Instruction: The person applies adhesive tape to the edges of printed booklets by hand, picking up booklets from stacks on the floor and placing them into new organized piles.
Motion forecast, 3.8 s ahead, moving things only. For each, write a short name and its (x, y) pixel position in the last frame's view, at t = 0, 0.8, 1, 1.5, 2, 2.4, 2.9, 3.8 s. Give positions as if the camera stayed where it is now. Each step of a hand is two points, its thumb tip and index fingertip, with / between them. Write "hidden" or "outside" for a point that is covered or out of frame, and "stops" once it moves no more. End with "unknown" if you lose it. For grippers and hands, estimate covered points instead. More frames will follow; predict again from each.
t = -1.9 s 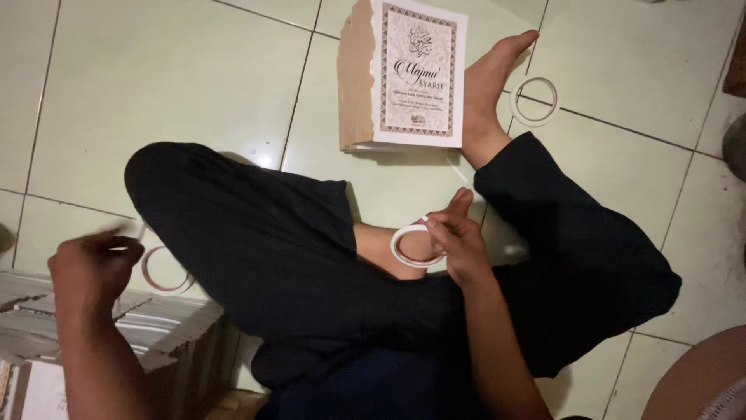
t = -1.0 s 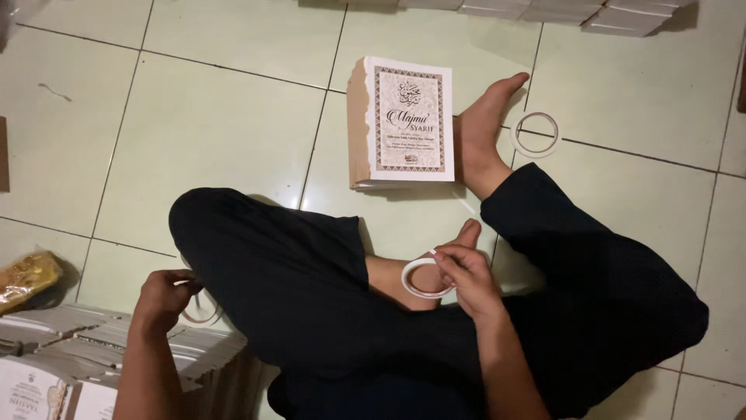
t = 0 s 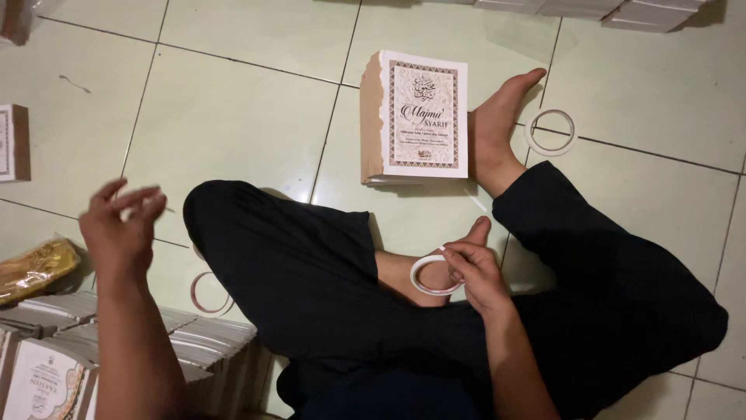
white tape roll: (436, 275) (433, 266) (433, 262) (397, 222) (394, 204) (407, 195) (398, 201) (372, 221)
small thin cutter blade: (167, 209) (285, 187) (283, 186) stops
left hand: (162, 204)/(152, 193) (290, 174)/(294, 167) (305, 170)/(306, 171) (385, 202)/(388, 207) (381, 193)/(392, 179) (397, 177)/(397, 177) (377, 157)/(380, 161) (353, 50)/(358, 54)
right hand: (447, 259)/(443, 257) (446, 244)/(442, 244) (440, 247)/(437, 244) (400, 237)/(399, 215) (391, 218)/(389, 196) (399, 209)/(399, 186) (401, 200)/(406, 172) (390, 204)/(386, 209)

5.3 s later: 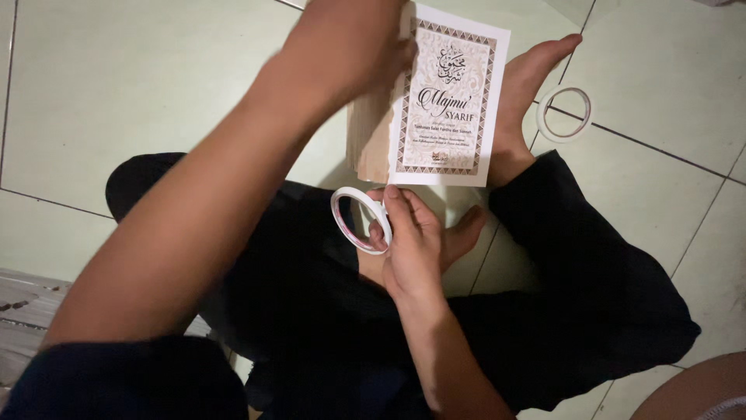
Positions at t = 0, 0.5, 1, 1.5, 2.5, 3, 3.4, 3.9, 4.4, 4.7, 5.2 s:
white tape roll: (360, 220) (354, 225) (359, 229) (406, 261) (450, 237) (471, 236) (541, 332) (567, 273) (593, 214) hidden hidden
stack of Majmu' Syarif booklets: (422, 107) (422, 107) (422, 107) (422, 107) (422, 107) (422, 107) (422, 107) (422, 107) (422, 107) (414, 111) (437, 148)
white Majmu' Syarif booklet: (446, 99) (446, 99) (446, 99) (464, 110) (437, 116) (179, 57) (232, 51) (241, 55) (251, 67) stops
white Majmu' Syarif booklet: hidden hidden hidden hidden (461, 108) (461, 108) (461, 108) (461, 108) (461, 108) (433, 111) (456, 147)
left hand: (403, 54)/(402, 13) (402, 48)/(376, 54) (400, 43)/(375, 50) (440, 134)/(392, 101) (385, 189)/(377, 145) (159, 107)/(147, 66) (270, 87)/(272, 80) (272, 103)/(219, 50) (286, 95)/(256, 66) (328, 64)/(344, 93) (367, 104)/(375, 119)
right hand: (392, 195)/(379, 204) (387, 194)/(379, 204) (378, 196)/(379, 197) (417, 236)/(417, 241) (480, 225)/(479, 229) (506, 225)/(506, 238) (582, 97)/(553, 173) (560, 109)/(557, 104) (620, 189)/(611, 190) (496, 69)/(474, 95) (495, 74)/(467, 96)

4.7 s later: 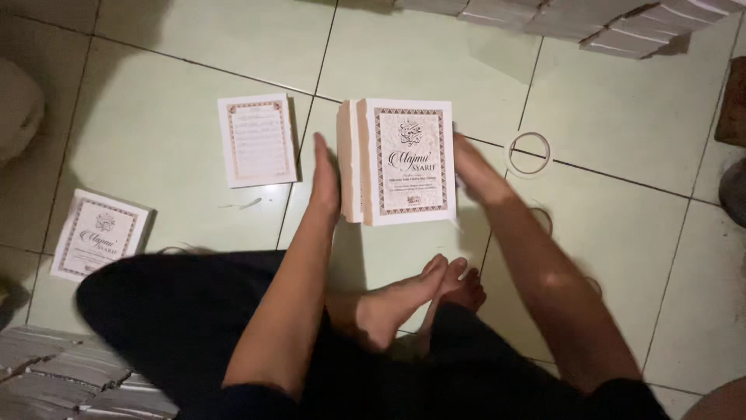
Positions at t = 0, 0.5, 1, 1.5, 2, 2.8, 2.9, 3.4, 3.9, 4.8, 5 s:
white tape roll: hidden hidden hidden hidden hidden hidden hidden (520, 243) (444, 293) (442, 291) (435, 288)
stack of Majmu' Syarif booklets: (394, 161) (417, 191) (429, 191) (413, 197) (416, 195) (431, 183) stops
white Majmu' Syarif booklet: (410, 160) (434, 188) (454, 188) (421, 194) (430, 190) (441, 179) stops
left hand: (317, 131)/(335, 151) (352, 158)/(362, 170) (364, 157)/(366, 176) (351, 167)/(359, 175) (361, 168)/(356, 184) (381, 167)/(370, 184) (381, 172)/(370, 186) (392, 249)/(394, 211) (437, 280)/(446, 266) (384, 156)/(382, 165) (390, 153)/(380, 160)
right hand: (450, 125)/(442, 145) (451, 129)/(437, 146) (461, 134)/(440, 146) (443, 137)/(421, 148) (454, 141)/(438, 166) (441, 135)/(434, 148) (449, 139)/(440, 152) (517, 244)/(511, 233) (443, 289)/(442, 287) (451, 274)/(446, 271) (442, 275)/(438, 282)

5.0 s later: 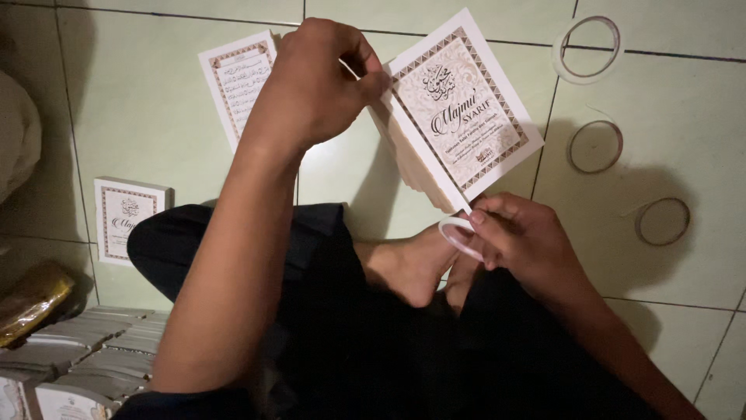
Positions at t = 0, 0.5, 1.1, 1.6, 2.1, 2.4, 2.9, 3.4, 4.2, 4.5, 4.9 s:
white tape roll: (465, 239) (457, 235) (451, 233) (452, 236) (455, 233) (456, 238) (446, 258) (454, 255) (447, 245) (452, 229) (450, 227)
white Majmu' Syarif booklet: (458, 111) (458, 111) (458, 111) (458, 111) (458, 111) (458, 111) (457, 108) (297, 161) (241, 93) (253, 98) (253, 98)
left hand: (385, 83)/(372, 95) (373, 80)/(369, 92) (368, 79)/(367, 87) (363, 91)/(371, 95) (442, 179)/(403, 162) (449, 192)/(409, 170) (447, 190)/(413, 163) (246, 226)/(245, 167) (315, 151)/(259, 98) (448, 241)/(441, 222) (463, 238)/(454, 198)
right hand: (473, 224)/(469, 232) (465, 218)/(458, 225) (457, 218)/(453, 225) (455, 215)/(454, 231) (458, 214)/(447, 219) (454, 216)/(448, 218) (441, 231)/(449, 240) (460, 227)/(455, 230) (456, 237)/(454, 236) (453, 244)/(443, 226) (453, 248)/(445, 225)

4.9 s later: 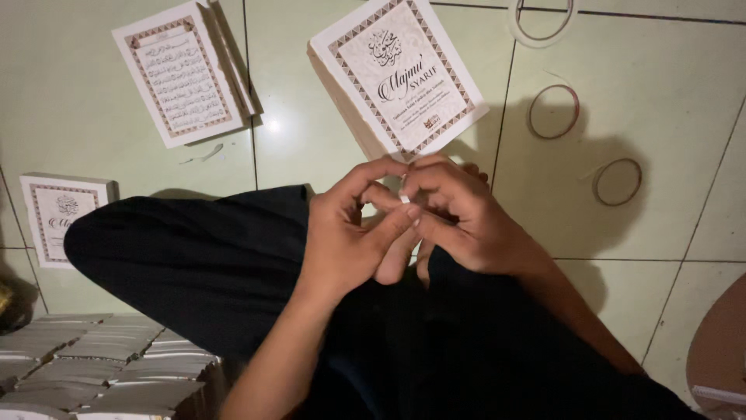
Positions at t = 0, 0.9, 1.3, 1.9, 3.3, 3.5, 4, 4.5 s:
white tape roll: (408, 204) (414, 208) (414, 205) (425, 217) (414, 210) (412, 209) (411, 214) (398, 241)
left hand: (421, 216)/(409, 174) (387, 168)/(387, 144) (390, 175)/(396, 165) (333, 47)/(333, 57) (318, 51)/(320, 61) (323, 49)/(325, 54) (404, 163)/(364, 145) (403, 161)/(373, 147)
right hand: (413, 226)/(403, 203) (421, 195)/(414, 191) (417, 195)/(412, 189) (423, 199)/(422, 206) (412, 190)/(412, 202) (409, 188)/(409, 198) (412, 182)/(408, 188) (402, 204)/(412, 209)

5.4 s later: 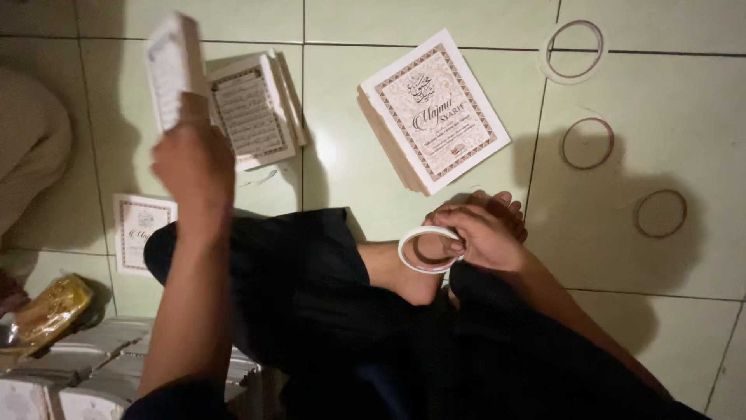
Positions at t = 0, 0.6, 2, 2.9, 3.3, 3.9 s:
white tape roll: (430, 250) (439, 225) stops
white Majmu' Syarif booklet: (177, 79) (226, 105) stops
left hand: (203, 136)/(190, 108) (329, 170)/(322, 157) (436, 233)/(428, 197) (389, 128)/(392, 124) (368, 76)/(368, 87) (370, 80)/(371, 79)
right hand: (437, 225)/(432, 232) (436, 217)/(427, 212) (437, 236)/(426, 201) (442, 202)/(434, 195) (440, 205)/(437, 201) (439, 205)/(434, 209)

